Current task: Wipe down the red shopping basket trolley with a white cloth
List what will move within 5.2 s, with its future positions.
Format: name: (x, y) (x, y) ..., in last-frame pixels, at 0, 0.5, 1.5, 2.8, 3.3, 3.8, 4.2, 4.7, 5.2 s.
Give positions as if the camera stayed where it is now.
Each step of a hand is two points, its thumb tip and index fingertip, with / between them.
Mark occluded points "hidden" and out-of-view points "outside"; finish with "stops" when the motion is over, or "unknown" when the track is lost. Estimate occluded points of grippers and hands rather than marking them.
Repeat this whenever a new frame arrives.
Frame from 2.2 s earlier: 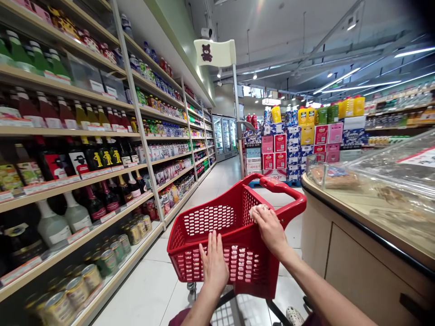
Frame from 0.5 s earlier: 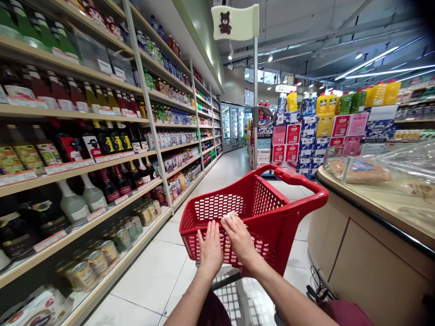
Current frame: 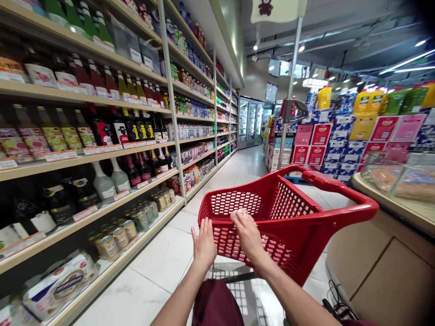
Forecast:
red shopping basket trolley: (265, 222) (263, 223) (266, 218) (270, 216) (274, 218) (268, 218) (267, 219) (268, 221) (263, 219)
white cloth: (239, 215) (212, 219) (279, 209) (361, 193) (310, 204) (318, 202) (288, 210) (277, 207) (219, 214)
left hand: (211, 242)/(213, 221) (200, 243)/(203, 223) (251, 240)/(254, 217) unknown
right hand: (237, 227)/(229, 216) (209, 228)/(204, 220) (282, 221)/(272, 209) (348, 207)/(336, 196) (323, 213)/(309, 202) (314, 217)/(300, 205) (299, 222)/(285, 210) (277, 221)/(266, 209) (217, 224)/(211, 215)

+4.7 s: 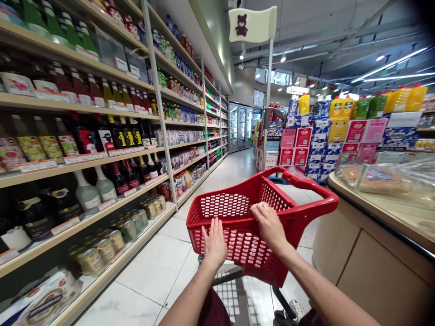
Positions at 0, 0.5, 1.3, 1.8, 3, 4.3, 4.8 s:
red shopping basket trolley: (251, 222) (248, 220) (252, 215) (252, 214) (252, 206) stops
white cloth: (259, 208) (206, 219) (250, 209) (263, 203) (319, 183) (275, 199) (272, 200)
left hand: (220, 244)/(221, 221) (189, 243)/(192, 224) (215, 233)/(217, 214) (242, 231)/(244, 211) (263, 227)/(261, 207) (260, 228)/(258, 208) (249, 228)/(246, 210)
right hand: (259, 222)/(249, 211) (204, 228)/(198, 220) (249, 221)/(240, 210) (271, 213)/(260, 203) (313, 195)/(306, 187) (283, 207)/(272, 198) (271, 210)/(263, 202)

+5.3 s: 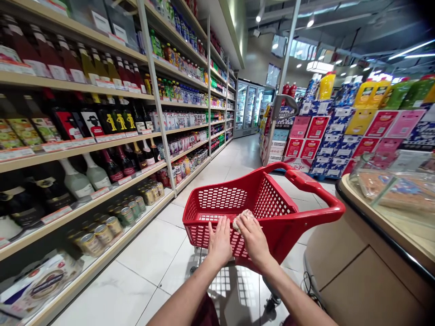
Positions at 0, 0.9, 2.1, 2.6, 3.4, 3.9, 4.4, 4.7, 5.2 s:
white cloth: (242, 220) (208, 219) (246, 213) (291, 202) (322, 196) (291, 202) (313, 199) (296, 202) (297, 203)
left hand: (226, 242)/(227, 220) (190, 244)/(191, 221) (221, 236)/(223, 216) (238, 236)/(238, 215) (241, 234)/(239, 214) (257, 233)/(255, 212) (257, 236)/(255, 213) (255, 237)/(254, 214) (241, 234)/(238, 213)
right hand: (251, 228)/(242, 219) (212, 224)/(207, 217) (254, 219)/(246, 211) (291, 215)/(282, 202) (313, 209)/(304, 196) (304, 211)/(292, 199) (307, 212)/(298, 199) (300, 214)/(291, 201) (294, 216)/(285, 203)

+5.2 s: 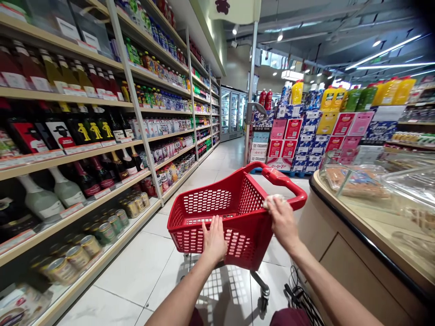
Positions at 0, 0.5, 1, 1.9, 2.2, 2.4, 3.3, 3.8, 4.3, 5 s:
red shopping basket trolley: (232, 216) (231, 217) (230, 218) (232, 218) (233, 218) (233, 218) (235, 219) (235, 223) (237, 224) (240, 222)
white cloth: (273, 202) (243, 214) (250, 207) (244, 213) (246, 207) (224, 218) (202, 226) (192, 230) (221, 228) (203, 230)
left hand: (225, 239)/(221, 218) (222, 243)/(220, 221) (215, 245)/(214, 222) (205, 248)/(204, 224) (204, 250)/(204, 225) (204, 250)/(206, 225) (205, 231)/(208, 220) (189, 236)/(194, 224) (214, 236)/(217, 223) (202, 235)/(207, 224)
right hand: (271, 215)/(262, 203) (255, 220)/(244, 209) (253, 219)/(243, 207) (244, 222)/(237, 211) (243, 220)/(236, 210) (228, 228)/(221, 216) (238, 227)/(238, 216) (233, 236)/(232, 223) (237, 236)/(235, 222) (240, 236)/(237, 222)

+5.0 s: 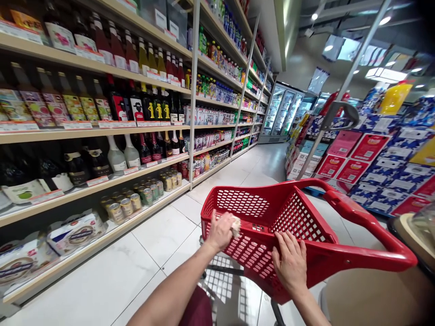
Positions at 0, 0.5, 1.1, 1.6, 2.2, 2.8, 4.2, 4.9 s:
red shopping basket trolley: (279, 235) (279, 235) (272, 232) (274, 230) (278, 230) (283, 228) (271, 220) (271, 223)
white cloth: (234, 225) (230, 224) (246, 227) (241, 227) (232, 226) (226, 227) (252, 242) (256, 245)
left hand: (232, 230)/(239, 221) (228, 228)/(235, 219) (237, 230)/(244, 220) (240, 231)/(245, 223) (233, 228)/(237, 222) (223, 227)/(226, 224) (252, 243)/(256, 241) (257, 248)/(263, 245)
right hand: (275, 249)/(275, 234) (276, 248)/(276, 233) (271, 245)/(269, 229) (276, 245)/(274, 228) (284, 246)/(280, 230) (272, 245)/(269, 230) (290, 260)/(298, 248) (291, 272)/(291, 254)

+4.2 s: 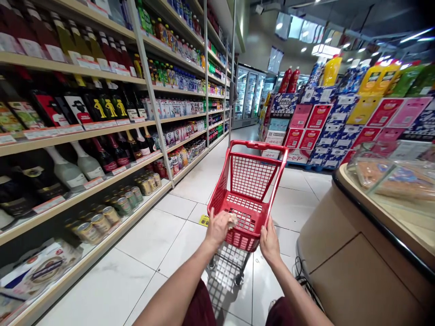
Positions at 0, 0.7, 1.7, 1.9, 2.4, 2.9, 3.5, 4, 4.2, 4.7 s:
white cloth: (231, 221) (234, 223) (229, 226) (232, 226) (239, 227) (231, 222) (244, 228) (244, 231) (262, 222) (249, 233)
left hand: (230, 222)/(234, 219) (236, 225)/(240, 221) (225, 229)/(234, 223) (226, 232)/(234, 226) (232, 234)/(240, 227) (231, 233)/(239, 225) (237, 236)/(247, 224) (238, 243)/(243, 223) (230, 234)/(231, 218) (230, 237)/(235, 220)
right hand: (264, 227)/(270, 214) (266, 236)/(264, 221) (259, 249)/(256, 233) (256, 247)/(256, 232) (256, 249)/(254, 234) (263, 245)/(265, 227) (260, 245)/(262, 227) (250, 238)/(247, 224) (263, 229)/(259, 219) (259, 237)/(249, 224)

